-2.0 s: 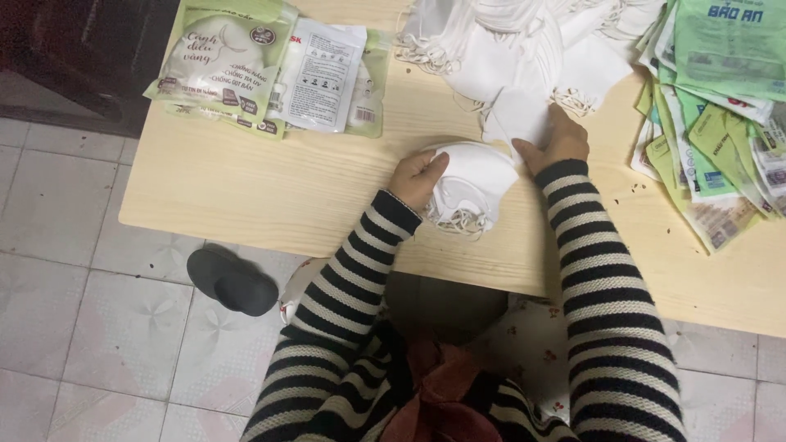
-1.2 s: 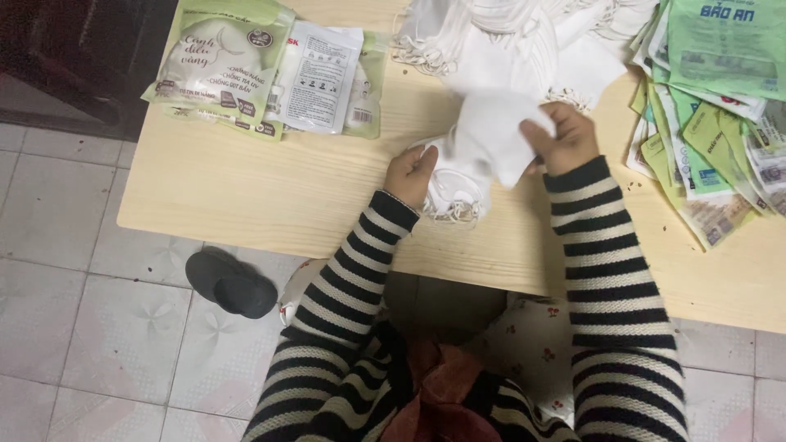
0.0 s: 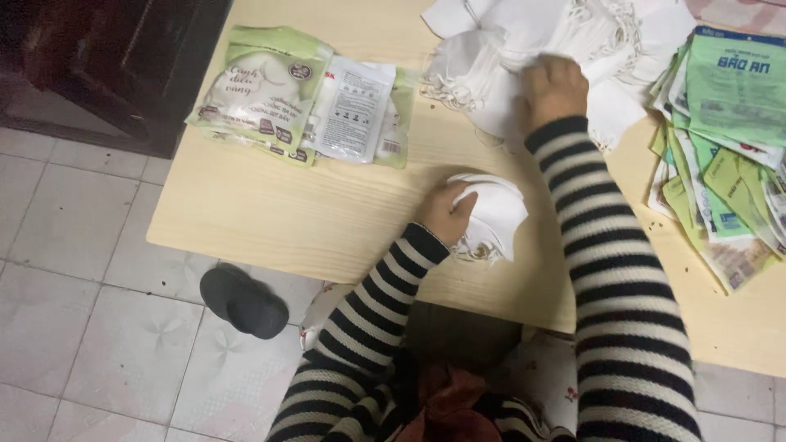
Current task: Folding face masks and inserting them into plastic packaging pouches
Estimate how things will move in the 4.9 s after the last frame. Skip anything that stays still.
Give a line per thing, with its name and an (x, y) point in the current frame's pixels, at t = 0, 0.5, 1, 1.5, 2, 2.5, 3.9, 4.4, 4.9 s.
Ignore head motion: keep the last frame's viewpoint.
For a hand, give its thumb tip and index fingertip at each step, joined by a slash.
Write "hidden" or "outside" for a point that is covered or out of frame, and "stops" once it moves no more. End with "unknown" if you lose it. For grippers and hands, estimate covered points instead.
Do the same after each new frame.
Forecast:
stack of white face masks: (491, 216) (493, 211) (497, 219) (490, 216) (497, 232) (489, 231) (483, 214) (482, 214) (475, 213)
small stack of white face masks: hidden (520, 1) (655, 146) (581, 189) (584, 205) (586, 202) (598, 192) stops
left hand: (475, 194)/(478, 190) (474, 191)/(480, 189) (477, 196)/(486, 191) (478, 192)/(475, 185) (486, 203)/(489, 205) (478, 201)/(480, 199) (470, 187)/(470, 176) (457, 183)/(463, 173) (455, 183)/(463, 173)
right hand: (524, 97)/(531, 72) (553, 41)/(548, 30) (641, 135)/(671, 89) (524, 149)/(547, 129) (537, 188)/(560, 157) (537, 190)/(565, 161) (543, 181)/(574, 152) (569, 164)/(572, 154) (584, 144)/(587, 141)

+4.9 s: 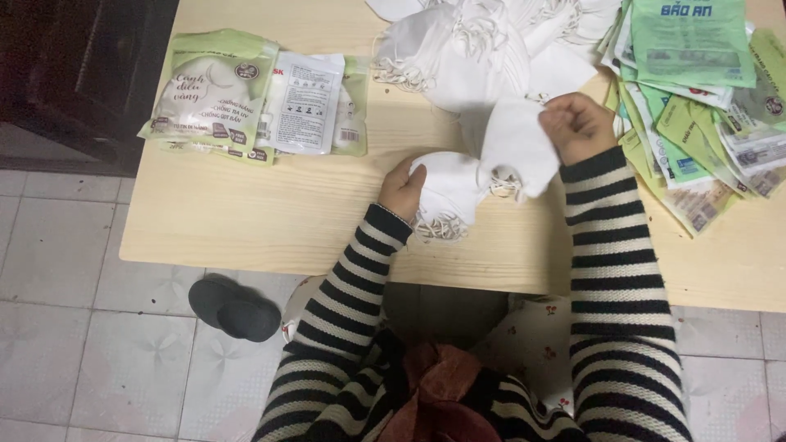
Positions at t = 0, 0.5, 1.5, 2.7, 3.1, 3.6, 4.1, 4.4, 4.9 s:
stack of white face masks: (447, 192) (453, 195) (449, 194) (443, 196) (450, 196) (455, 196) (455, 198) (455, 201) (437, 204)
white face mask: (518, 147) (458, 190) hidden hidden hidden hidden hidden hidden hidden
white face mask: hidden hidden (515, 150) (469, 180) (455, 189) hidden hidden hidden hidden
white face mask: hidden hidden hidden hidden hidden (511, 145) (509, 146) (523, 142) (484, 173)
left hand: (423, 164)/(430, 153) (427, 159)/(437, 152) (423, 163)/(428, 153) (418, 160)/(427, 154) (429, 164)/(433, 153) (431, 176)/(425, 141) (429, 176)/(446, 171) (434, 182)/(447, 175) (421, 152)/(444, 164)
right hand: (542, 108)/(544, 104) (462, 163)/(462, 157) (514, 161)/(540, 123) (482, 154)/(483, 148) (458, 170)/(461, 163) (511, 148)/(542, 119) (524, 143)/(540, 125) (547, 116)/(555, 107) (494, 155)/(500, 131)

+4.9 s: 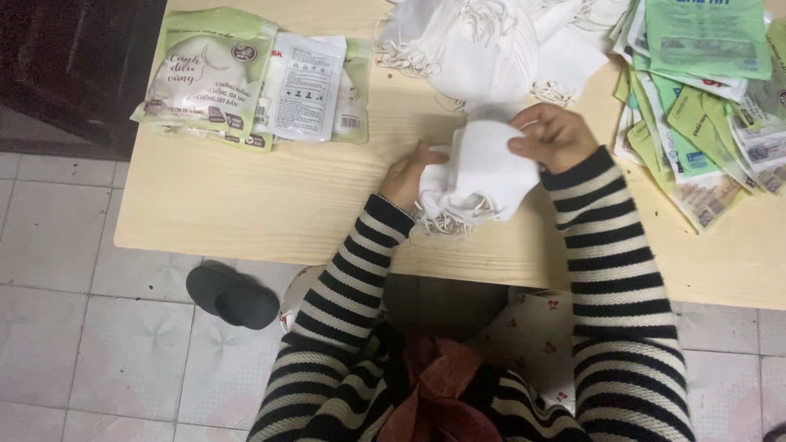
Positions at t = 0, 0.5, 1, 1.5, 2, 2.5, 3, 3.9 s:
stack of white face masks: (442, 196) (451, 194) (445, 189) (452, 195) stops
white face mask: (491, 165) (466, 181) (491, 158) (471, 182) (464, 183) hidden hidden hidden
white face mask: hidden hidden hidden hidden hidden (514, 130) (515, 136) (464, 190)
left hand: (427, 142)/(450, 155) (431, 147)/(448, 156) (426, 143)/(435, 137) (434, 145)/(450, 165) (439, 156)/(447, 165) (441, 158)/(451, 163) (440, 159)/(448, 162) (435, 156)/(443, 151)
right hand: (503, 147)/(510, 121) (474, 161)/(479, 146) (509, 132)/(512, 123) (479, 154)/(482, 148) (529, 128)/(540, 114) (512, 143)/(546, 104) (542, 124)/(545, 118) (466, 159)/(471, 155)

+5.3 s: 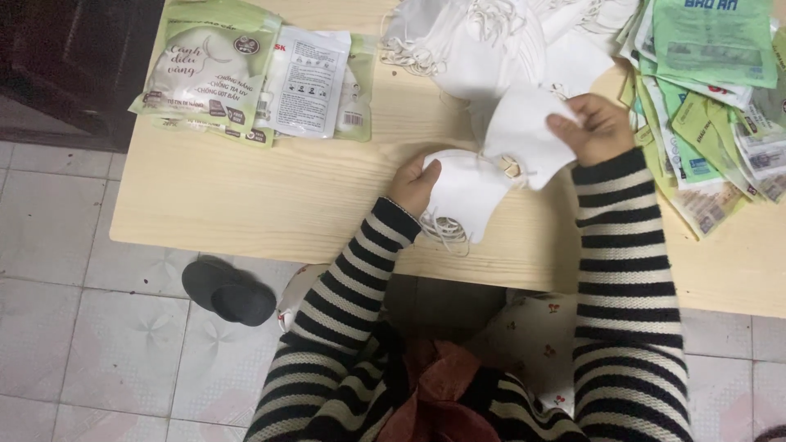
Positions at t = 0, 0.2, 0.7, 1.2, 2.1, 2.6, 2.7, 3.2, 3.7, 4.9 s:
white face mask: (528, 133) (494, 166) (470, 186) hidden hidden hidden hidden hidden hidden hidden
white face mask: hidden hidden hidden (514, 131) (512, 134) (541, 129) (515, 148) (469, 188) hidden hidden
white face mask: hidden hidden hidden hidden hidden hidden hidden hidden (514, 131) (492, 168)
left hand: (440, 160)/(448, 154) (430, 152)/(441, 147) (443, 159)/(444, 146) (444, 165)/(446, 148) (440, 170)/(443, 145) (452, 158)/(456, 159) (446, 153)/(456, 160) (447, 158)/(452, 163) (458, 165)/(459, 162) (429, 148)/(439, 148)
right hand: (545, 114)/(558, 107) (502, 147)/(508, 141) (486, 146)/(491, 146) (516, 140)/(551, 108) (535, 135)/(543, 125) (553, 115)/(568, 109) (528, 136)/(538, 123) (506, 141)/(506, 139) (514, 141)/(550, 107) (503, 146)/(512, 132)

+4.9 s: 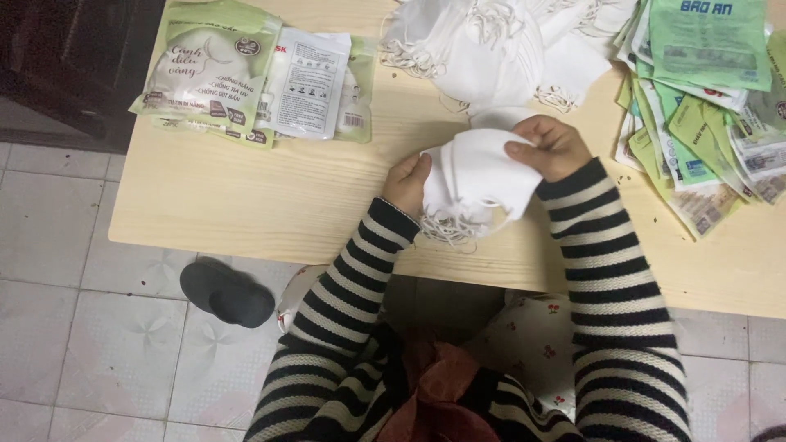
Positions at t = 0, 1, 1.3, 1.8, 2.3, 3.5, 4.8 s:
stack of white face masks: (447, 192) (455, 190) (450, 191) (457, 191) (466, 198) (461, 199) (505, 111)
white face mask: (491, 169) (463, 179) (465, 167) (463, 179) (467, 193) hidden hidden
left hand: (429, 149)/(438, 150) (427, 145)/(440, 144) (414, 142)/(429, 140) (432, 144)/(437, 133) (440, 175)/(455, 168) (445, 158)/(449, 164) (401, 140)/(413, 131)
right hand: (502, 148)/(511, 133) (476, 153)/(484, 144) (492, 134)/(492, 133) (483, 149)/(483, 145) (518, 140)/(545, 114) (475, 182)/(482, 172) (510, 122)/(542, 75)

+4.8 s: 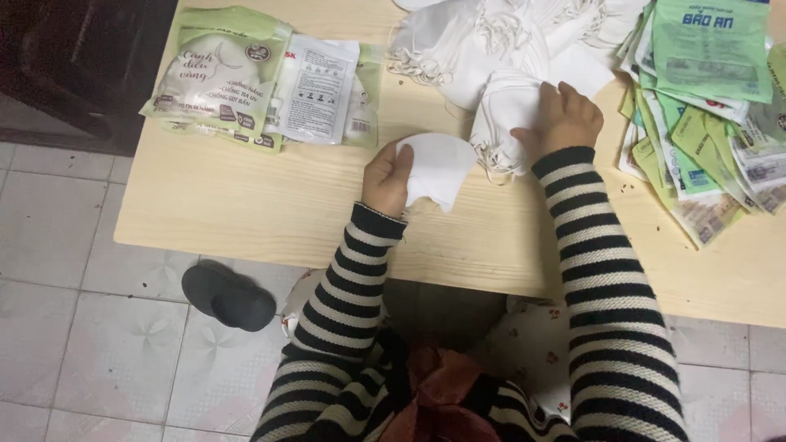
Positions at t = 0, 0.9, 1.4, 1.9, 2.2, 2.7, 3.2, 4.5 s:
white face mask: (436, 168) (438, 176) (450, 179) (451, 178) (442, 170) (422, 164) (440, 169) (452, 196)
white face mask: hidden hidden hidden (523, 121) (522, 126) (477, 160) (452, 173) hidden
left hand: (408, 147)/(419, 139) (424, 147)/(442, 150) (426, 153)/(441, 154) (421, 154)/(436, 149) (410, 148)/(424, 144) (400, 146)/(412, 135) (419, 152)/(419, 134) (440, 166)/(458, 158)
right hand: (515, 131)/(547, 86) (464, 167)/(476, 165) (517, 115)/(522, 116) (517, 139)/(565, 85) (550, 111)/(553, 105) (502, 133)/(502, 128) (478, 148)/(479, 142) (471, 177)/(474, 172)

